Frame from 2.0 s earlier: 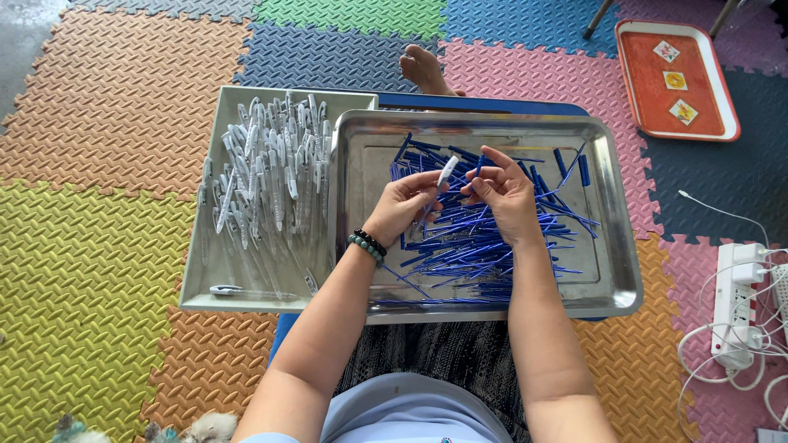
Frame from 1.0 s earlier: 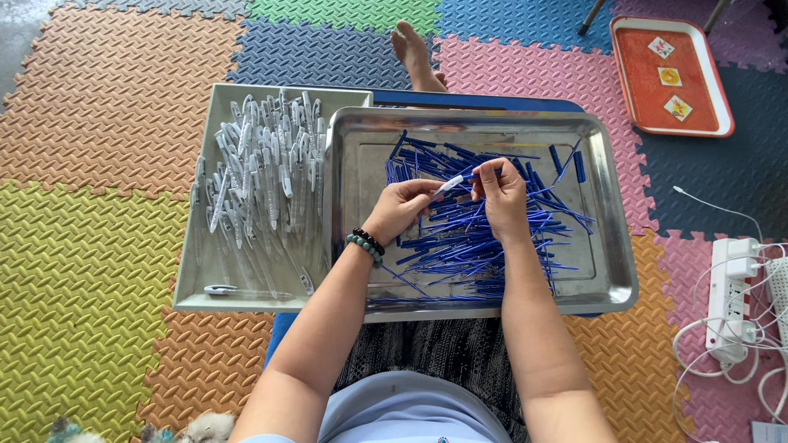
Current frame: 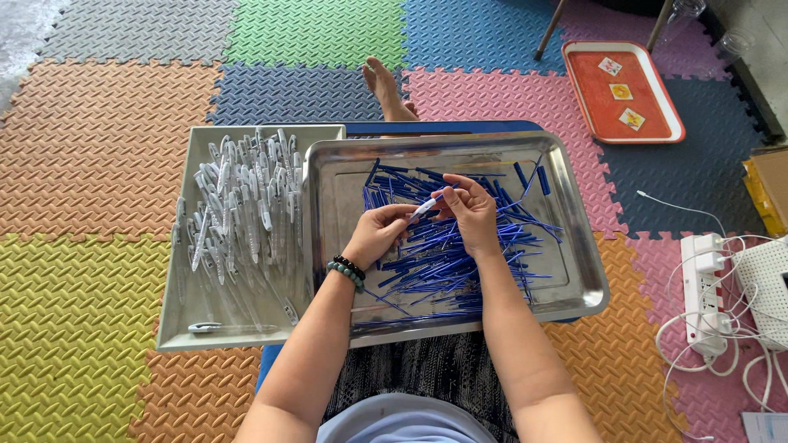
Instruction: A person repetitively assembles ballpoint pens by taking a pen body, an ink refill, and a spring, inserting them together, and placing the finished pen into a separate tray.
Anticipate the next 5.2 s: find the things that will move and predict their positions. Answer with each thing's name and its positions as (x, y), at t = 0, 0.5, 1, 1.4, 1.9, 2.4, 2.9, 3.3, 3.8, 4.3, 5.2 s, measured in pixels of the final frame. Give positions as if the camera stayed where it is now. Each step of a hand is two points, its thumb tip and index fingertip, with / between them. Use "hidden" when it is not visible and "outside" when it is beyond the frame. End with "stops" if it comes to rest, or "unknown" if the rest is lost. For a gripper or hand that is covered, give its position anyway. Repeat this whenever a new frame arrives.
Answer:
clear pen body with white clip: (411, 217) (413, 217) (414, 217) (414, 216) (415, 217) (414, 218) (415, 218) (416, 212) (414, 219) (412, 218) (416, 199)
short blue plastic pen tube: (445, 192) (446, 193) (446, 194) (447, 193) (448, 193) (448, 194) (448, 197) (446, 189) (446, 200) (444, 195) (451, 165)
right hand: (445, 188)/(445, 177) (444, 188)/(447, 179) (445, 191)/(447, 177) (445, 188)/(447, 177) (444, 189)/(446, 177) (445, 189)/(447, 178) (445, 191)/(447, 178) (448, 185)/(448, 175) (445, 197)/(449, 185) (445, 189)/(453, 178) (450, 163)/(457, 150)

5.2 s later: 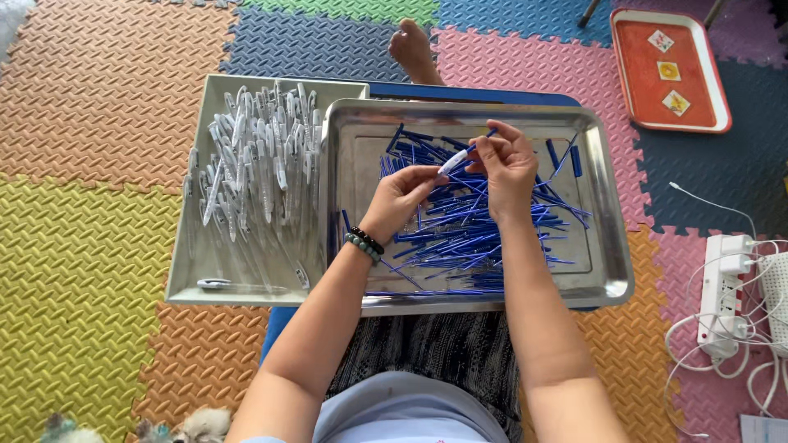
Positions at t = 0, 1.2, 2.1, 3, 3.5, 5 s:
clear pen body with white clip: (440, 174) (435, 176) (433, 175) (435, 177) (437, 174) (364, 171)
short blue plastic pen tube: (481, 140) (473, 146) (465, 155) (468, 156) hidden (378, 145)
left hand: (432, 185)/(441, 168) (431, 185)/(439, 169) (429, 185)/(439, 171) (433, 184)/(440, 170) (431, 187)/(439, 177) (377, 181)/(380, 165)
right hand: (481, 137)/(490, 124) (469, 146)/(484, 132) (474, 150)/(467, 154) (470, 150)/(473, 165) (467, 152)/(463, 157) (477, 159)/(475, 155)

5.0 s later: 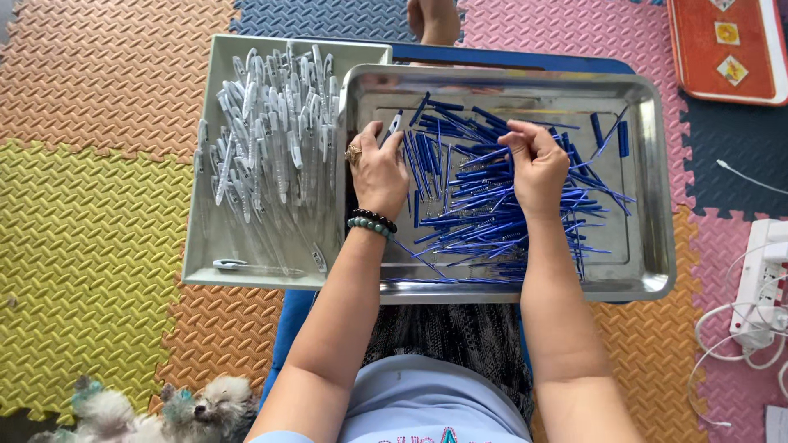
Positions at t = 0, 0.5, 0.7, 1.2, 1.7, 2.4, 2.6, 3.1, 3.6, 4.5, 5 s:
clear pen body with white clip: hidden hidden hidden (315, 114) (427, 120) (458, 168) (460, 168) (459, 169) (460, 169) (425, 137) (417, 143)
blue ink refill: hidden hidden hidden hidden hidden hidden hidden hidden hidden (454, 157) (480, 153)
left hand: (396, 154)/(400, 135) (396, 150)/(401, 136) (390, 145)/(397, 127) (343, 122)/(329, 118) (432, 125)/(434, 114) (458, 171)/(467, 154) (460, 173)/(469, 156) (458, 171)/(468, 156) (458, 172)/(469, 157) (429, 138)/(437, 124) (441, 149)/(431, 126)
right hand: (509, 131)/(507, 126) (474, 162)/(482, 165) (476, 164)/(479, 162) (467, 167)/(473, 162) (468, 160)/(471, 157) (506, 127)/(513, 120) (497, 130)/(505, 126) (492, 137)/(500, 133) (490, 139)/(490, 140) (457, 159)/(465, 138) (479, 158)/(487, 145)

